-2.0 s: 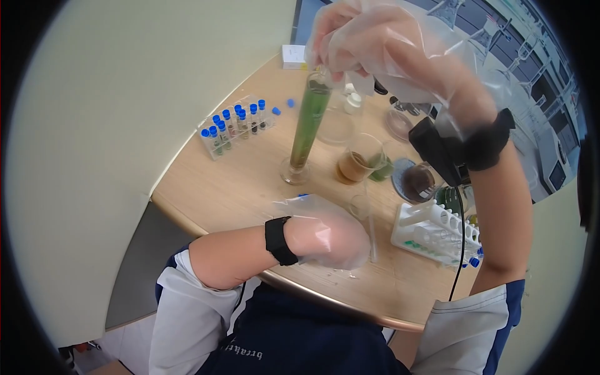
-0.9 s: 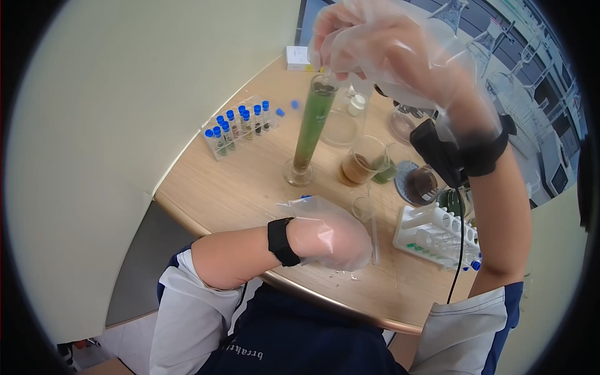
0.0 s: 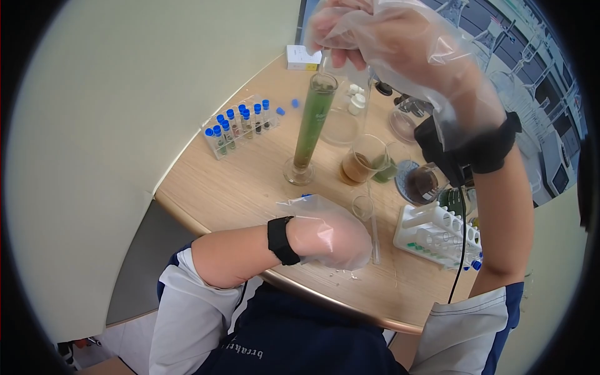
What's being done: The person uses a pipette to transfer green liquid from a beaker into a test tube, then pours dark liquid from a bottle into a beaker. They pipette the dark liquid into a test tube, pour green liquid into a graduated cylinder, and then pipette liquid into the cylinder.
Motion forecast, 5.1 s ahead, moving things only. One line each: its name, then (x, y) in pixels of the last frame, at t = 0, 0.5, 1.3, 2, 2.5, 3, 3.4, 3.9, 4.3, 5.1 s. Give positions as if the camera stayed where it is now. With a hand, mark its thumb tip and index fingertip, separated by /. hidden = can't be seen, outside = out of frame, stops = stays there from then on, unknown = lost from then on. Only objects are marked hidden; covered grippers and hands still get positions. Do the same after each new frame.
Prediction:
glass stirring rod: (319, 82) (320, 88) (318, 89) (319, 85) (328, 76) (330, 82) (328, 85) (322, 82) (328, 63) (320, 84)
right hand: (322, 48)/(317, 43) (319, 40)/(313, 40) (324, 42)/(317, 55) (317, 37)/(314, 46) (337, 31)/(340, 45) (327, 31)/(314, 37) (325, 47)/(317, 48) (315, 32)/(313, 38) outside (330, 5)/(345, 22)

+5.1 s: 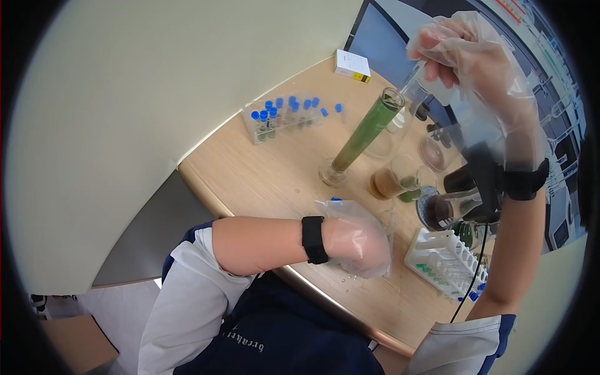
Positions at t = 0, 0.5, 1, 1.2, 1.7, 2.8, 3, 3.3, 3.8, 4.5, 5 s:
glass stirring rod: (393, 101) (390, 106) (389, 108) (388, 108) (387, 108) (403, 95) (409, 81) (382, 97) (373, 108) (371, 106) (376, 105)
left hand: (373, 266)/(369, 266) (371, 266)/(373, 265) (371, 268)/(368, 265) (367, 265)/(364, 261) (366, 267)/(364, 261) (368, 264)/(368, 266) (372, 265)/(378, 264) (369, 263)/(366, 266) (376, 263)/(371, 264) (374, 265)/(382, 255) (374, 266)/(385, 255)
right hand: (421, 34)/(426, 53) (412, 49)/(421, 63) (407, 52)/(417, 74) (408, 54)/(419, 76) (406, 51)/(413, 74) (456, 42)/(443, 36) (467, 15)/(453, 15) (412, 14)/(424, 40) (405, 23)/(416, 48) (409, 47)/(409, 56) (416, 51)/(413, 55)

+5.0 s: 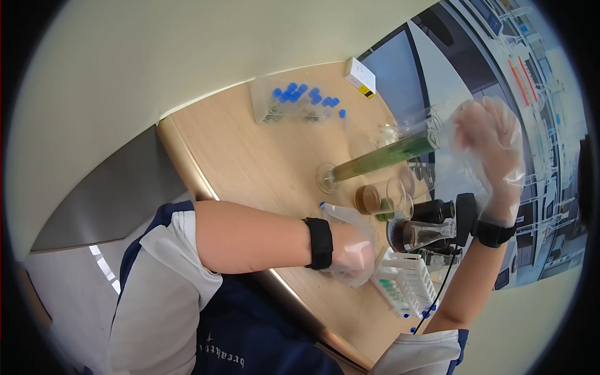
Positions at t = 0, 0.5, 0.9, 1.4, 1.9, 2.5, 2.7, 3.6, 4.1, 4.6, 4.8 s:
glass stirring rod: (420, 140) (460, 143) (492, 134) (476, 296) (409, 321) (372, 285) (387, 274) stops
clear plastic pipette: (360, 260) (360, 260) (360, 260) (360, 260) (360, 260) (360, 260) (360, 260) (449, 280) (512, 151) (496, 137) (469, 132)
small clear test tube: hidden hidden hidden (396, 274) (411, 262) (425, 250) (400, 253) hidden hidden hidden hidden
left hand: (354, 277)/(362, 268) (348, 271)/(346, 267) (357, 275)/(352, 271) (390, 298)/(392, 283) (434, 212)/(384, 205) (423, 270)/(415, 258) (397, 269)/(391, 263) (435, 232)/(424, 216) (397, 140)/(393, 131) (391, 148)/(395, 140) (391, 150)/(395, 143)
right hand: (470, 115)/(467, 117) (534, 126)/(522, 125) (556, 180)/(546, 170) (480, 353)/(485, 341) (383, 364)/(396, 354) (354, 324)/(357, 317) (366, 320)/(366, 312) (475, 307)/(480, 292) (561, 175)/(562, 171) (557, 146)/(556, 148) (527, 130)/(526, 134)

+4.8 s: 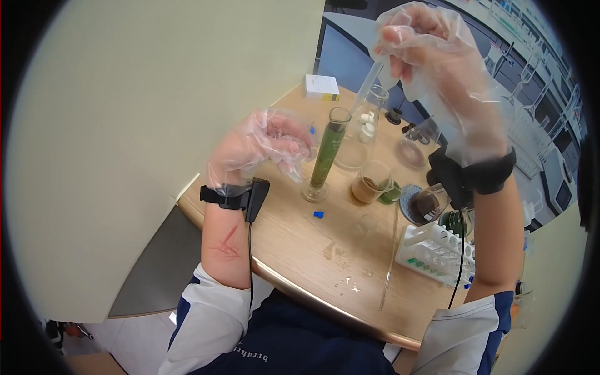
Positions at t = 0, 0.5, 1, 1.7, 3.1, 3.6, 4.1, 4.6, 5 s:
clear plastic pipette: (369, 81) (358, 88) (358, 89) (373, 50) (357, 55) (417, 195) (432, 165) (492, 307) (496, 348)
small clear test tube: hidden (310, 137) (309, 137) (320, 134) (313, 137) (294, 124) (290, 127) (280, 126) (281, 118)
left hand: (301, 149)/(309, 140) (302, 150)/(304, 143) (304, 149)/(307, 140) (312, 159)/(320, 148) (306, 154)/(315, 144) (291, 128)/(305, 119) (285, 125)/(295, 116) (276, 118)/(280, 115) (279, 118)/(282, 111)
right hand: (383, 29)/(389, 33) (367, 40)/(373, 52) (370, 41)/(371, 47) outside outside (474, 114)/(463, 117) (513, 137)/(500, 128) (567, 262)/(568, 248) (491, 342)/(495, 341)

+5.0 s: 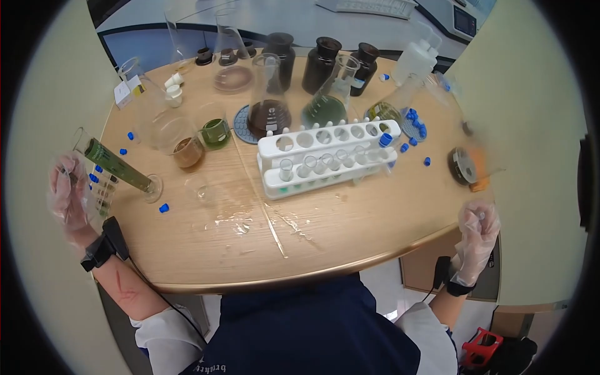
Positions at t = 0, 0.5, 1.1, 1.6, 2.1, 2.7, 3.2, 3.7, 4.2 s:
clear plastic pipette: (481, 219) (488, 221) hidden hidden (335, 226) (334, 220) (321, 222) (332, 214) (334, 211)
small clear test tube: (67, 173) (79, 177) (70, 193) (64, 207) (71, 186) hidden hidden hidden hidden
left hand: (62, 178)/(69, 165) (71, 181)/(75, 166) (83, 178)/(82, 164) (73, 209)/(70, 204) (81, 190)/(80, 186) (92, 194)/(90, 186) (85, 189)/(83, 183) (90, 192)/(88, 187) (88, 194)/(89, 185)
right hand: (469, 216)/(473, 212) (481, 214)/(480, 212) (483, 208)/(478, 205) (310, 286)/(315, 274) (300, 307)/(297, 297) (299, 303)/(303, 288) (278, 293)/(300, 284) (296, 280)/(293, 273) (299, 276)/(296, 271)

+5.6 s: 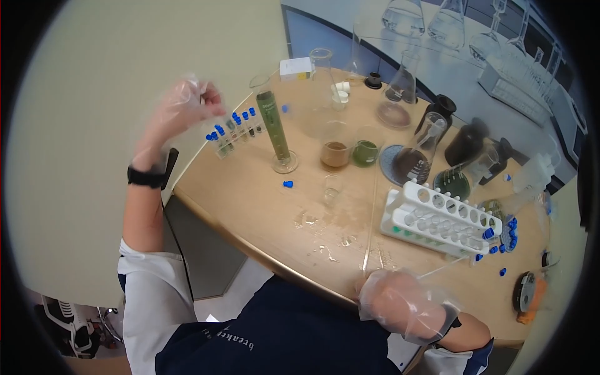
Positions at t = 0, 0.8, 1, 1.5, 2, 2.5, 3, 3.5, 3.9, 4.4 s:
small clear test tube: (203, 97) (439, 299) (442, 311) (386, 257) (387, 240) (305, 171) (248, 125) (324, 260) (245, 190) hidden
left hand: (222, 115)/(216, 108) (433, 316)/(439, 297) (435, 324)/(442, 307) (398, 280)/(390, 263) (404, 254)/(395, 246) (393, 266)/(385, 256) (255, 139)/(249, 135) (342, 270)/(345, 248) (273, 200)/(265, 194) (311, 177)/(307, 174)
right hand: (369, 314)/(377, 311) (423, 309)/(435, 292) (429, 318)/(442, 307) (542, 308)/(546, 307) (560, 295)/(561, 293) unknown

